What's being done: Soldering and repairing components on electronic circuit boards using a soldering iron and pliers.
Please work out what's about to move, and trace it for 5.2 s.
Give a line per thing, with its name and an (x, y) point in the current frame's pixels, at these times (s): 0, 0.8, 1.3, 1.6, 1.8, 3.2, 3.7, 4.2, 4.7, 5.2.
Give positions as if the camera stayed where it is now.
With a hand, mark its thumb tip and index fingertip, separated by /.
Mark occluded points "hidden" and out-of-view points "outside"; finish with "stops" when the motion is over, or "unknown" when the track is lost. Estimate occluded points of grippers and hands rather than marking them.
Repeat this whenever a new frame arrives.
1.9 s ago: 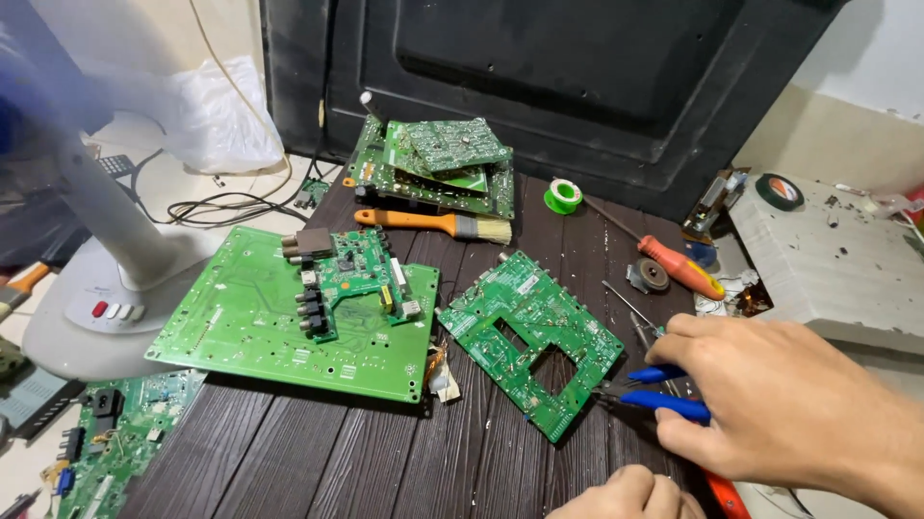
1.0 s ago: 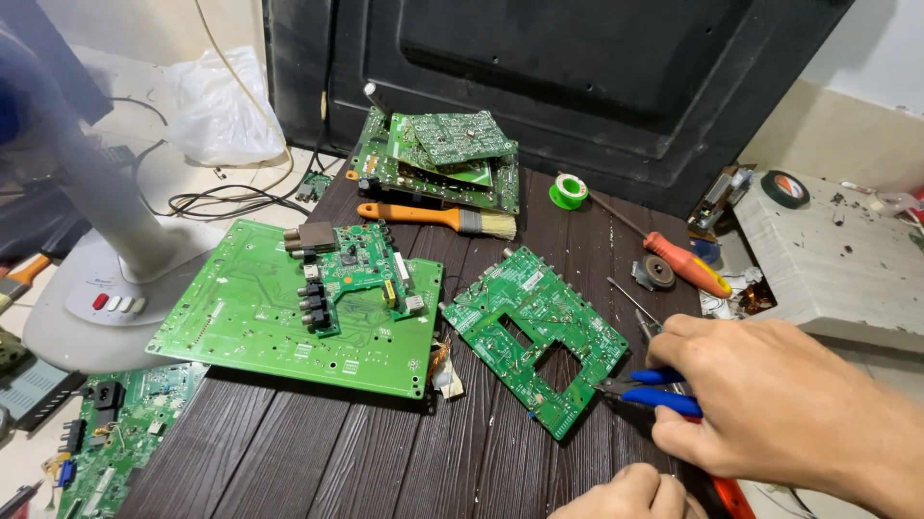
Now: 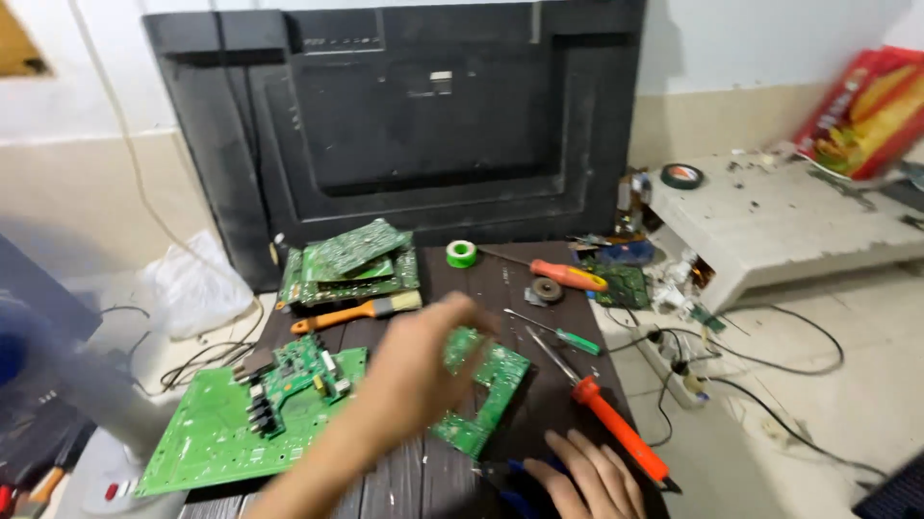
green circuit board with two cutouts: (481, 392) (481, 392) (459, 375) (465, 367) (475, 376) (437, 382) stops
orange-handled soldering iron: (595, 401) (595, 401) (595, 401) (595, 385) (577, 349) hidden hidden hidden hidden hidden
thin copper wire: hidden hidden hidden hidden hidden (446, 337) (458, 352) (460, 357) (461, 355) (462, 367)
left hand: (488, 355)/(491, 343) (367, 294)/(374, 301) (426, 427)/(447, 332) (461, 432)/(432, 347) (495, 442)/(415, 405) (448, 333)/(449, 351) (457, 350)/(459, 358) (449, 352)/(448, 356) (452, 360)/(453, 353) (451, 373)/(451, 366)
right hand: (552, 481)/(529, 461) (596, 426)/(598, 383) (596, 432)/(599, 381) (612, 414)/(606, 389) (596, 367)/(590, 355) (442, 349)/(439, 330) (461, 351)/(463, 349) (473, 352)/(478, 356) (471, 351)/(477, 355) (472, 368)/(475, 366)

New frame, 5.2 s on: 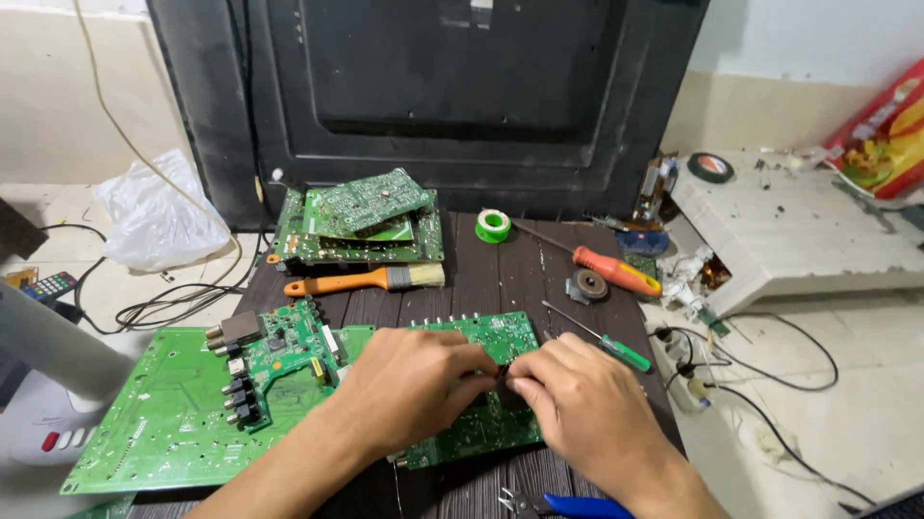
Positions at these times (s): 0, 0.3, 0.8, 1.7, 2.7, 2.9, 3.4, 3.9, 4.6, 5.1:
thin copper wire: (504, 376) (499, 382) (502, 372) (510, 386) (509, 383) (505, 385) hidden hidden (516, 393) (512, 388)
left hand: (491, 383)/(489, 373) (484, 382)/(474, 385) (463, 386)/(446, 398) (476, 393)/(475, 399) (479, 398)/(470, 408) (474, 403)/(462, 415) (474, 406)/(459, 417) (468, 408)/(458, 422) (469, 409)/(473, 411) (475, 410)/(482, 405)
right hand: (516, 379)/(520, 377) (513, 383)/(519, 385) (525, 368)/(525, 364) (527, 393)/(525, 388) (525, 396)/(520, 385) (521, 398)/(520, 390) (516, 395)/(520, 390) (524, 396)/(528, 391) (535, 400)/(537, 389) (529, 402)/(528, 388)

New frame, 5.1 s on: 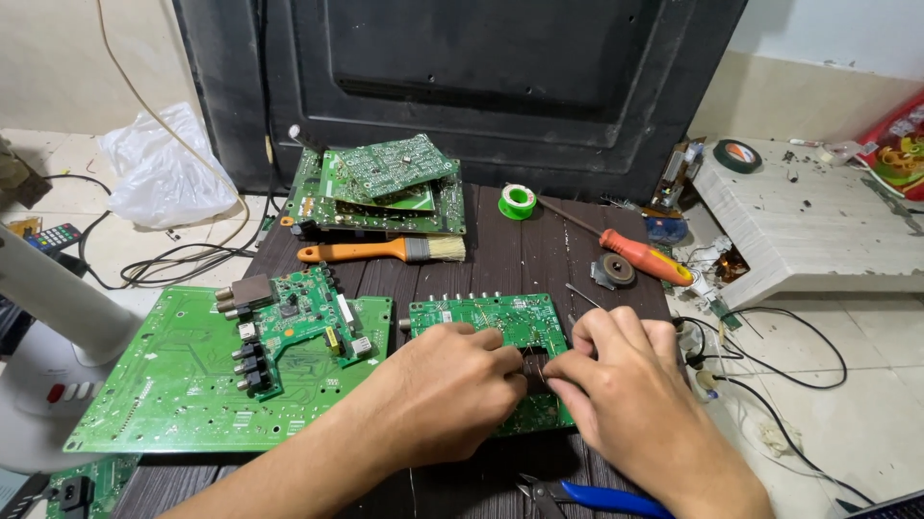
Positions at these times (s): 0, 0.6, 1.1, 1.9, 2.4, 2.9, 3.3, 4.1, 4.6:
left hand: (496, 395)/(502, 391) (495, 399)/(475, 395) (490, 396)/(475, 397) (494, 385)/(472, 395) stops
right hand: (551, 390)/(551, 376) (578, 375)/(572, 348) (606, 485)/(611, 467) (601, 463)/(601, 432) (546, 381)/(560, 377) (554, 380)/(568, 380) (566, 378)/(578, 383) outside/(574, 495) unknown

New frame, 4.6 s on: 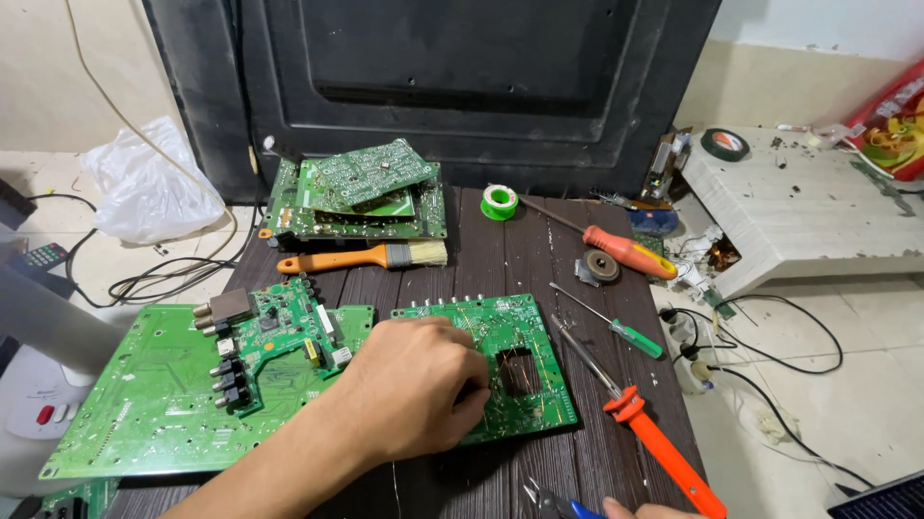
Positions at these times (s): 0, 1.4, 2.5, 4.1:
orange-handled soldering iron: (631, 412) (631, 412) (631, 412) (725, 468)
left hand: (472, 389)/(453, 398) (475, 385)/(453, 391) (508, 510)/(487, 498) (409, 483)/(399, 482)

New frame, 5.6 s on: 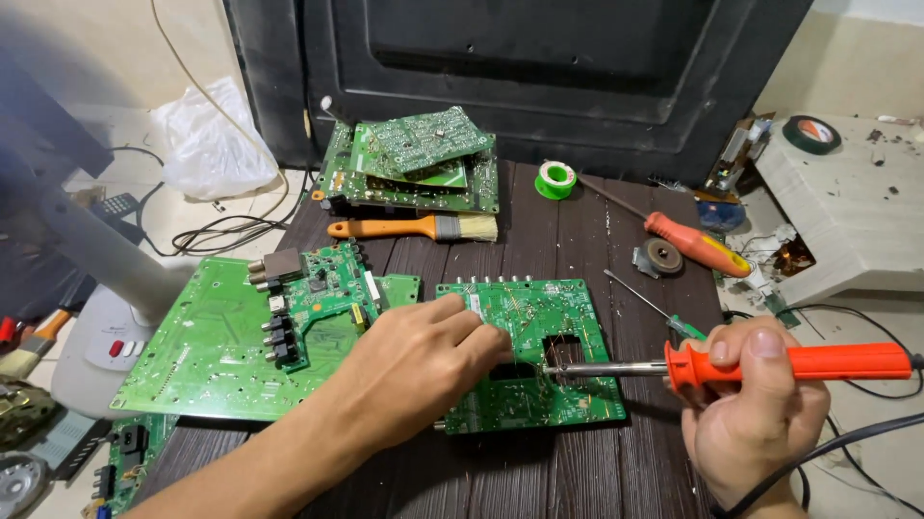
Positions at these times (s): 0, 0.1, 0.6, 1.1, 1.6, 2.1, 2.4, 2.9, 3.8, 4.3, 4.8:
left hand: (503, 350)/(484, 350) (499, 348)/(483, 349) (508, 353)/(484, 352) (509, 358)/(485, 356) (504, 353)/(482, 357) (501, 353)/(481, 358) (505, 355)/(483, 353) (499, 349)/(479, 356) (491, 353)/(480, 358) (485, 349)/(477, 360) (481, 349)/(476, 361)

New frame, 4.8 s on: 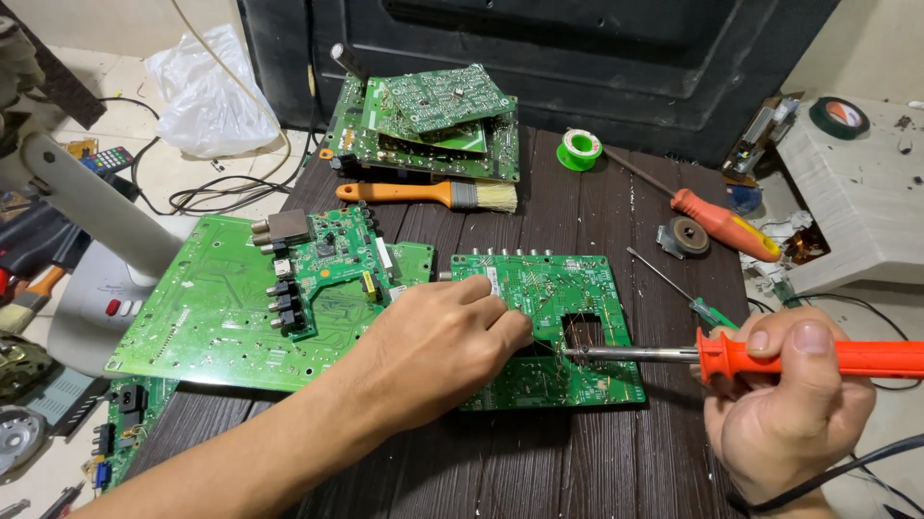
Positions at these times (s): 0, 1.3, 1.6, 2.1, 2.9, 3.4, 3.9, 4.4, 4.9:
orange-handled soldering iron: (738, 356) (733, 356) (731, 356) (730, 356) (753, 374) (721, 419) (714, 425) stops
right hand: (806, 331)/(764, 357) (801, 335)/(761, 358) (800, 333)/(760, 357) (799, 335)/(759, 357) (842, 375)/(795, 367) (785, 461)/(743, 427) (780, 465)/(732, 432) (784, 463)/(743, 433) (779, 464)/(733, 433)

